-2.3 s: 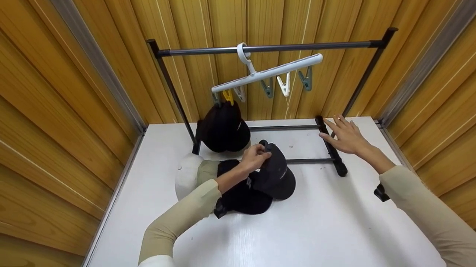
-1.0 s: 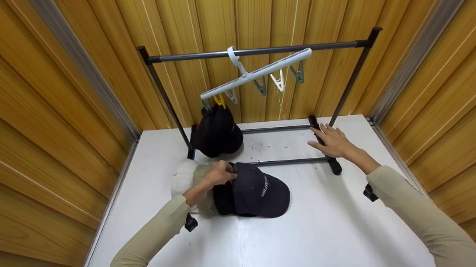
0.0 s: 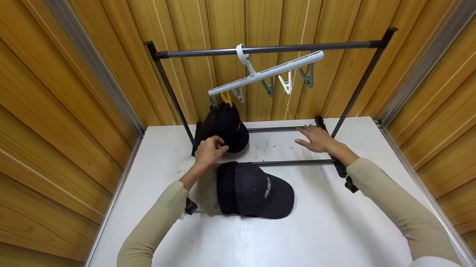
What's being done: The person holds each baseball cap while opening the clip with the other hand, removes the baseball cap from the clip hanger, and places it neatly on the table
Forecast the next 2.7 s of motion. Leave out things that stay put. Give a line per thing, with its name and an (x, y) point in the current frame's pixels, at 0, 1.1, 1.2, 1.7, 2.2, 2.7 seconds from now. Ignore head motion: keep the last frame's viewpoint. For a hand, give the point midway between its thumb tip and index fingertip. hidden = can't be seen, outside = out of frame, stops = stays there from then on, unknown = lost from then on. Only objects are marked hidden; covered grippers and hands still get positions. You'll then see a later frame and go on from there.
left hand: (230, 147) (230, 115) (230, 116) (228, 118) (232, 117) (239, 119)
right hand: (300, 137) (244, 101) (242, 100) (231, 101) (234, 102) (237, 101)

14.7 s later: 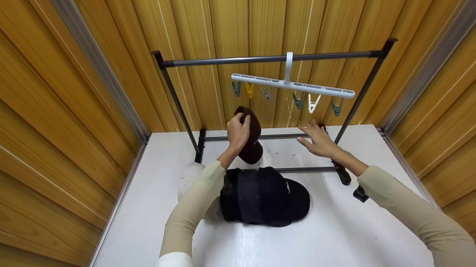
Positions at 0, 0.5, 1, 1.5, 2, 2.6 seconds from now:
dark brown baseball cap: (250, 136) (262, 137) (272, 136) (287, 151) (303, 179) (301, 185)
left hand: (252, 119) (265, 119) (277, 117) (292, 134) (307, 160) (294, 167)
right hand: (302, 136) (324, 146) (333, 151) (339, 155) (344, 159) (340, 160)

